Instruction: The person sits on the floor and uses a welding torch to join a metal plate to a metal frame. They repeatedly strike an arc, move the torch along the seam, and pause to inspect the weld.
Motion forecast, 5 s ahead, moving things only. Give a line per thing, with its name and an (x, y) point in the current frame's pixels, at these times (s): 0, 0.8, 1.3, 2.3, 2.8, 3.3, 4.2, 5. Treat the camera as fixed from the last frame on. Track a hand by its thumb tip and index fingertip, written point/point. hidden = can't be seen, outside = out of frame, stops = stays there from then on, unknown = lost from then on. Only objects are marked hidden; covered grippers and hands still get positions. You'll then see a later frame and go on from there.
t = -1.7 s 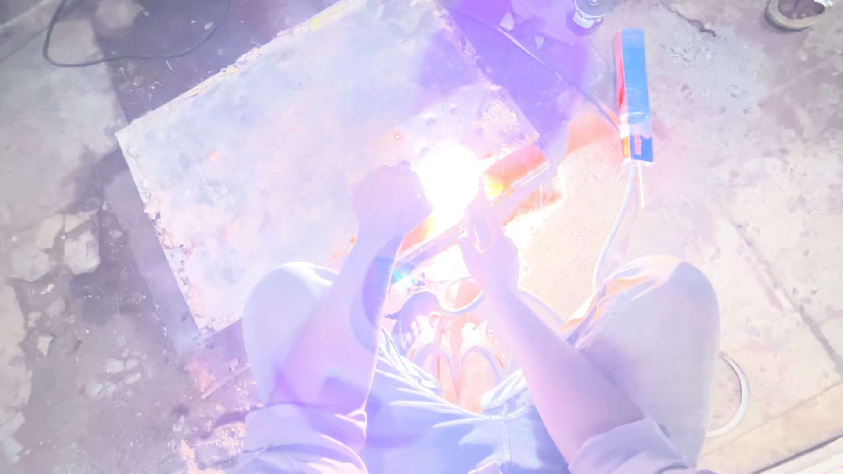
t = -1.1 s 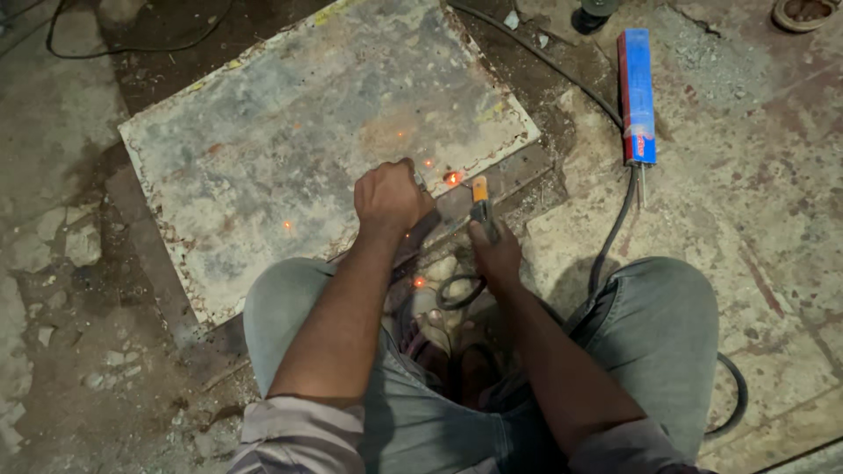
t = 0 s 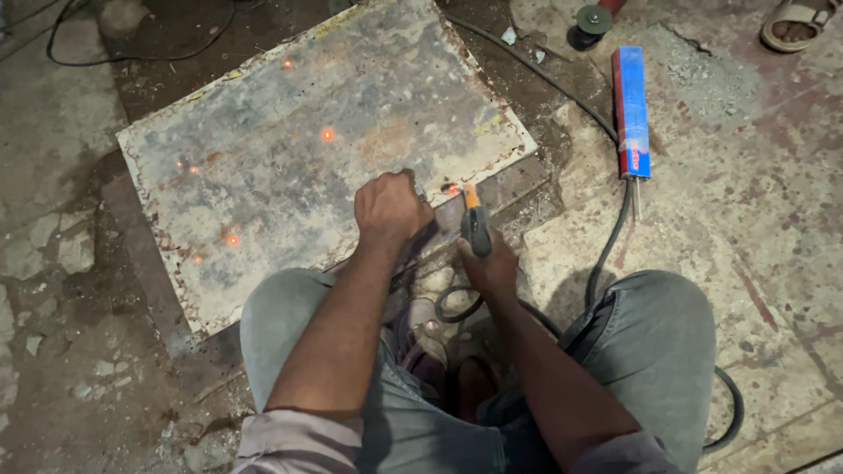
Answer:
welding torch (electrode holder) with orange tip: (476, 224) (474, 224) (473, 251) (477, 225) (478, 238) (474, 232) (475, 226) (475, 225)
right hand: (460, 243)/(477, 232) (454, 249)/(480, 229) (475, 234)/(471, 243) (463, 241)/(475, 227) (466, 242)/(477, 224) (458, 246)/(471, 214) (462, 240)/(478, 216) (460, 244)/(477, 234)

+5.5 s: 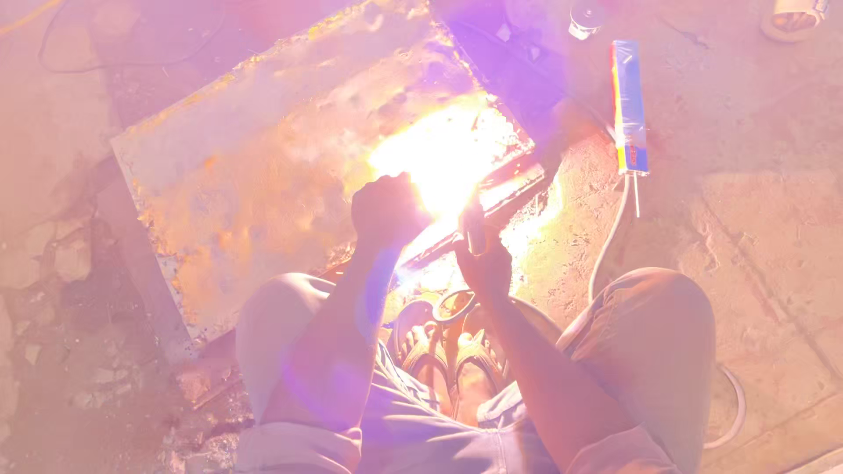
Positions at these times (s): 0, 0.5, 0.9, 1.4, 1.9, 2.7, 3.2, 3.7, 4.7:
welding torch (electrode holder) with orange tip: (474, 226) (472, 222) (474, 220) (469, 226) (470, 227) (578, 230) (582, 259) stops
small hammer: hidden hidden hidden hidden hidden hidden hidden (647, 117) (495, 209)
left hand: (414, 202)/(410, 201) (420, 207)/(409, 193) (433, 212)/(407, 196) (414, 201)/(409, 196) (414, 203)/(408, 192) (416, 203)/(409, 190) (433, 195)/(407, 196) (326, 95)/(326, 107) (310, 112)/(302, 126)
right hand: (458, 238)/(481, 216) (457, 241)/(472, 230) (460, 236)/(482, 220) (455, 245)/(475, 219) (456, 237)/(475, 218) (572, 232)/(583, 237) (437, 257)/(459, 219) (593, 167)/(564, 157) (496, 216)/(508, 224)

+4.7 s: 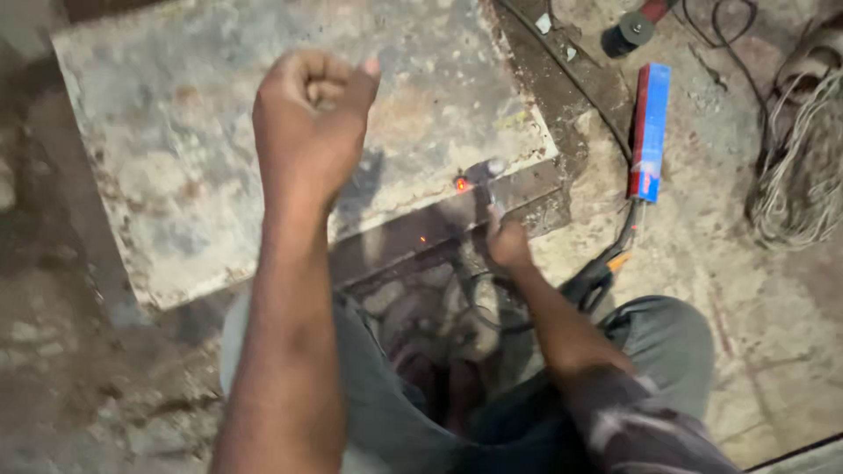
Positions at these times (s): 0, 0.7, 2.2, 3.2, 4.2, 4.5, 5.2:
welding torch (electrode holder) with orange tip: (595, 274) (595, 274) (500, 216) stops
small hammer: (487, 195) (472, 183) hidden hidden hidden hidden hidden
small blue-grey metal piece: hidden hidden (443, 142) (450, 147) (454, 147) (458, 148) (461, 149)
left hand: (373, 54)/(351, 69) (422, 91)/(377, 101) (448, 165)/(433, 121) (443, 171)/(435, 134) (451, 154)/(441, 134) (459, 158)/(447, 135) (449, 169)/(447, 133)
right hand: (489, 203)/(496, 211) (477, 208)/(479, 212) (486, 228)/(507, 217) (470, 230)/(483, 221) (467, 237)/(485, 208) (465, 239)/(482, 212) (465, 236)/(481, 221)

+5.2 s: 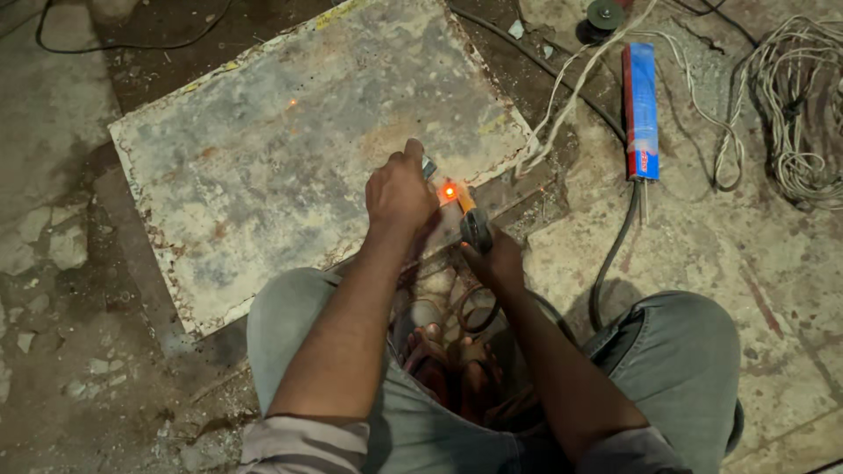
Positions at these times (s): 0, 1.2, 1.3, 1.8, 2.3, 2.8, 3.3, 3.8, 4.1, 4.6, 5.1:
left hand: (420, 185)/(414, 155) (423, 180)/(417, 158) (422, 179)/(416, 157) (435, 174)/(419, 163) (419, 186)/(411, 159) (438, 177)/(418, 159) (428, 179)/(417, 160) (427, 184)/(419, 161) (425, 181)/(419, 160) (432, 178)/(420, 157) (423, 184)/(416, 160)

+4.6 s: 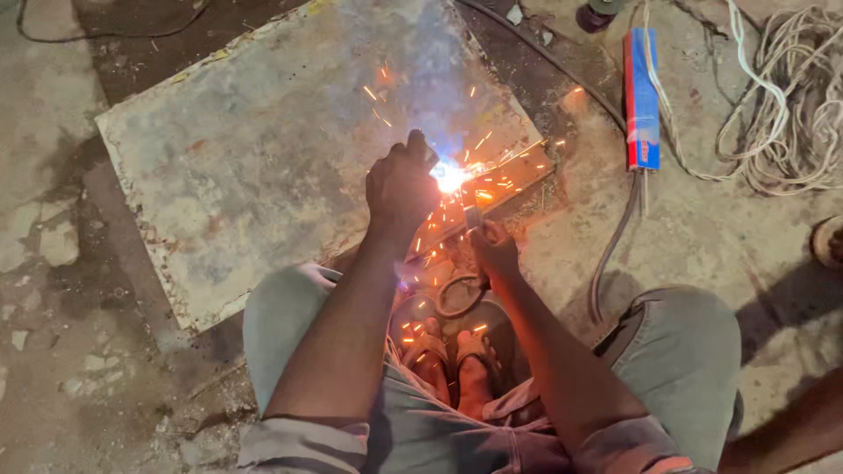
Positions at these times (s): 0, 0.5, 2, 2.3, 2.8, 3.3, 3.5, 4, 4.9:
right hand: (469, 233)/(480, 217) (457, 239)/(470, 220) (452, 241)/(463, 228) (454, 239)/(466, 214) (450, 240)/(463, 228) (451, 242)/(465, 219) (453, 236)/(471, 215) (449, 242)/(463, 229) (467, 228)/(475, 237)

